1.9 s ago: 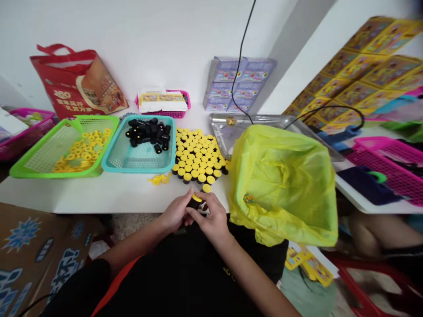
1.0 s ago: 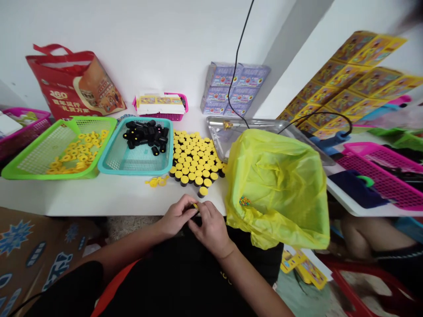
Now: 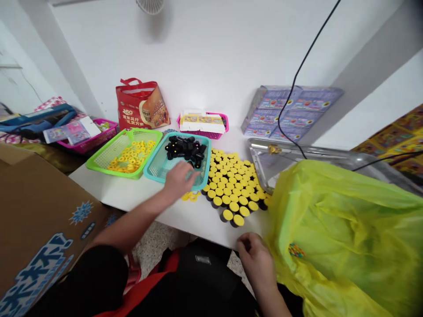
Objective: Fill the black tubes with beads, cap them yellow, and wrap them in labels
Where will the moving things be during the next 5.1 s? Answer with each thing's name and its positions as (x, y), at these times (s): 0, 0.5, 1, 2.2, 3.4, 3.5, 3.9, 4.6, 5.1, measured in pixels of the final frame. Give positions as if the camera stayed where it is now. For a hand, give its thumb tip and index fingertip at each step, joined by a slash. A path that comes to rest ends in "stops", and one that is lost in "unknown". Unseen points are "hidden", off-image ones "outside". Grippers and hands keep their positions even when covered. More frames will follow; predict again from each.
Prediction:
black tube: hidden hidden (264, 237) (297, 233) (302, 237) (316, 242) (322, 259) (328, 251) (206, 227)
basket lined with yellow bag: (350, 233) (350, 233) (350, 233) (353, 240) (343, 237) (343, 237) (348, 244) stops
left hand: (199, 174)/(194, 177) (200, 164)/(197, 166) (273, 247)/(255, 231) (303, 258)/(279, 250) (290, 253)/(272, 241) (285, 251)/(272, 233) (323, 270)/(324, 243) (303, 264)/(305, 243) (212, 235)/(210, 223)
right hand: (240, 240)/(241, 243) (243, 238)/(241, 243) (256, 247)/(264, 228) (286, 235)/(289, 231) (295, 239)/(302, 236) (312, 244)/(320, 239) (335, 263)/(326, 252) (339, 258)/(331, 253) (222, 241)/(219, 240)

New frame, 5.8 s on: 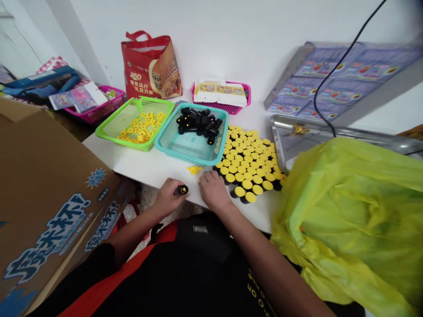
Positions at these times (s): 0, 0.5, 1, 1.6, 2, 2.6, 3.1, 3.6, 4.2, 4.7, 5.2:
black tube: (181, 190) (202, 191) (203, 190) (215, 195) (223, 208) (230, 224) (239, 209) (239, 213) (241, 217) (228, 190) (236, 189)
yellow hinged cap: hidden (208, 189) (207, 189) (219, 191) (227, 204) (235, 219) (242, 203) (243, 208) (243, 212) (230, 188) (237, 186)
left hand: (188, 193)/(186, 188) (204, 192)/(205, 190) (205, 192)/(206, 190) (217, 198)/(214, 190) (224, 195)/(221, 201) (227, 209)/(226, 213) (244, 191)/(234, 205) (247, 197)/(235, 208) (247, 218)/(234, 216) (234, 196)/(228, 189) (214, 129)/(214, 126)
right hand: (202, 183)/(201, 182) (207, 191)/(206, 190) (207, 190)/(203, 186) (215, 194)/(216, 188) (221, 207)/(225, 202) (230, 213)/(230, 212) (251, 196)/(242, 202) (252, 205)/(241, 204) (242, 209)/(241, 211) (238, 205)/(236, 202) (228, 209)/(227, 212)

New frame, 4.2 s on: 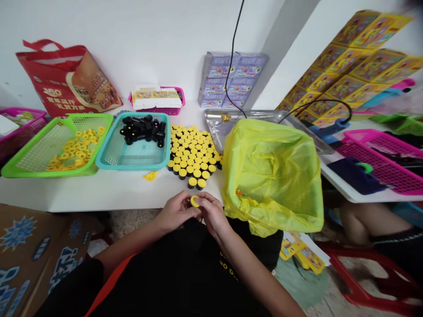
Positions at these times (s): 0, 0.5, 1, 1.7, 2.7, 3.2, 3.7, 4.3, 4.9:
black tube: (194, 206) (183, 186) stops
yellow hinged cap: (195, 201) (185, 183) stops
black tube: hidden hidden hidden (218, 183) (271, 202) (291, 206) (251, 202) (267, 197) (278, 193)
basket lined with yellow bag: (274, 173) (274, 173) (274, 173) (274, 173) (279, 165) (314, 162) (311, 173) (278, 173) (276, 174)
left hand: (199, 205)/(191, 207) (190, 189)/(184, 185) (156, 135)/(156, 132) (223, 188)/(217, 185) (234, 207)/(232, 199) (236, 208)/(237, 201) (233, 212)/(235, 201) (239, 200)/(239, 194) (239, 195)/(229, 183)
right hand: (193, 199)/(195, 200) (192, 196)/(193, 194) (187, 203)/(188, 206) (212, 195)/(215, 188) (280, 204)/(272, 202) (304, 213)/(295, 211) (254, 206)/(248, 200) (270, 201)/(270, 196) (278, 196)/(280, 193)

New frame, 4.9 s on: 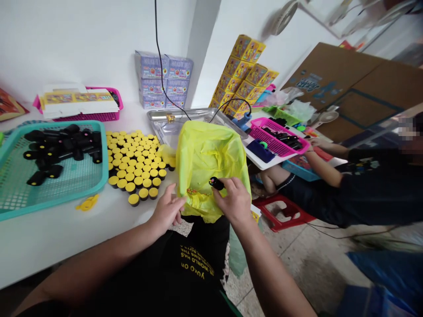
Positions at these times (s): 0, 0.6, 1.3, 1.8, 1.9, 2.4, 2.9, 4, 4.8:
black tube: (216, 183) (175, 205) (214, 182) (199, 189) (192, 194) (146, 219) (130, 214) (139, 219) (140, 221)
yellow hinged cap: hidden hidden hidden hidden hidden (79, 209) (76, 210) (142, 215) (142, 215)
left hand: (186, 195)/(179, 185) (167, 216)/(173, 199) (170, 215)/(175, 213) (170, 215)/(175, 209) (168, 214)/(172, 204) (114, 210)/(115, 206) (80, 212)/(85, 213) (148, 218)/(144, 216) (142, 210)/(142, 215)
right hand: (216, 186)/(217, 182) (174, 209)/(174, 201) (213, 184)/(216, 183) (194, 195)/(200, 187) (187, 199)/(191, 189) (144, 224)/(148, 217) (136, 218)/(138, 208) (139, 212)/(150, 212) (140, 210)/(146, 212)

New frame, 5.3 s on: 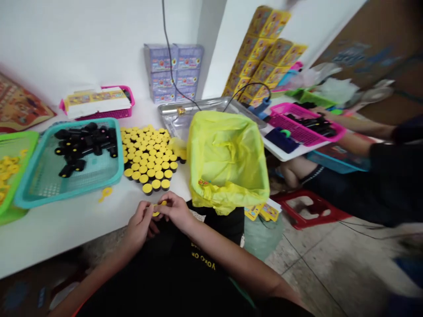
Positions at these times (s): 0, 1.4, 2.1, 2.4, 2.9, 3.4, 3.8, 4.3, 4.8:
black tube: (156, 216) (160, 207) (163, 216) (159, 212) (168, 197) stops
yellow hinged cap: (157, 210) (160, 201) (162, 213) (160, 208) (168, 194) stops
black tube: hidden hidden hidden hidden hidden hidden (157, 189) (225, 173) (222, 186)
left hand: (155, 205)/(154, 209) (155, 195)/(159, 203) (164, 202)/(157, 214) (159, 198)/(159, 209) (82, 180)/(85, 187) (84, 163)/(87, 166) (154, 192)/(150, 176) (203, 177)/(192, 175) (202, 198)/(201, 188)
right hand: (151, 208)/(160, 203) (169, 197)/(165, 197) (162, 212)/(167, 206) (159, 210)/(163, 203) (161, 200)/(175, 189) (164, 208)/(167, 213) (157, 206)/(162, 182) (218, 177)/(224, 170) (217, 188)/(225, 184)

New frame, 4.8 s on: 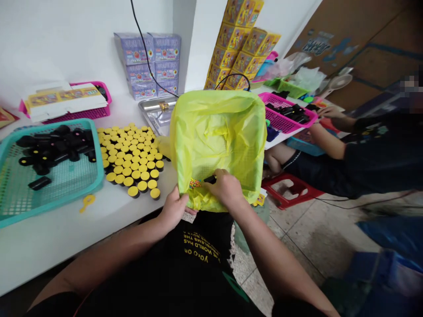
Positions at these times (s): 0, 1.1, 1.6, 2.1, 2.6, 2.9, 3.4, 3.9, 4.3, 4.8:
black tube: (210, 180) (210, 170) (215, 165) (183, 196) (105, 225) (56, 242) (79, 228) (112, 221) (113, 220) (106, 223)
yellow hinged cap: (88, 202) (88, 202) (88, 202) (88, 202) (88, 202) (95, 213) (108, 235) (112, 211) (118, 214) (111, 216)
basket lined with yellow bag: (219, 150) (210, 153) (210, 155) (213, 156) stops
left hand: (191, 194)/(189, 184) (189, 182)/(186, 175) (189, 182)/(184, 176) (187, 200)/(190, 184) (116, 223)/(110, 216) (67, 238)/(58, 236) (91, 225)/(83, 220) (124, 218)/(121, 216) (128, 217)/(119, 216) (120, 220)/(110, 221)
right hand: (205, 183)/(212, 178) (210, 174)/(213, 165) (215, 163)/(216, 163) (188, 194)/(185, 187) (135, 226)/(133, 228) (81, 227)/(84, 211) (110, 236)/(115, 237) (116, 212)/(115, 216) (113, 213)/(120, 211) (102, 214)/(116, 212)

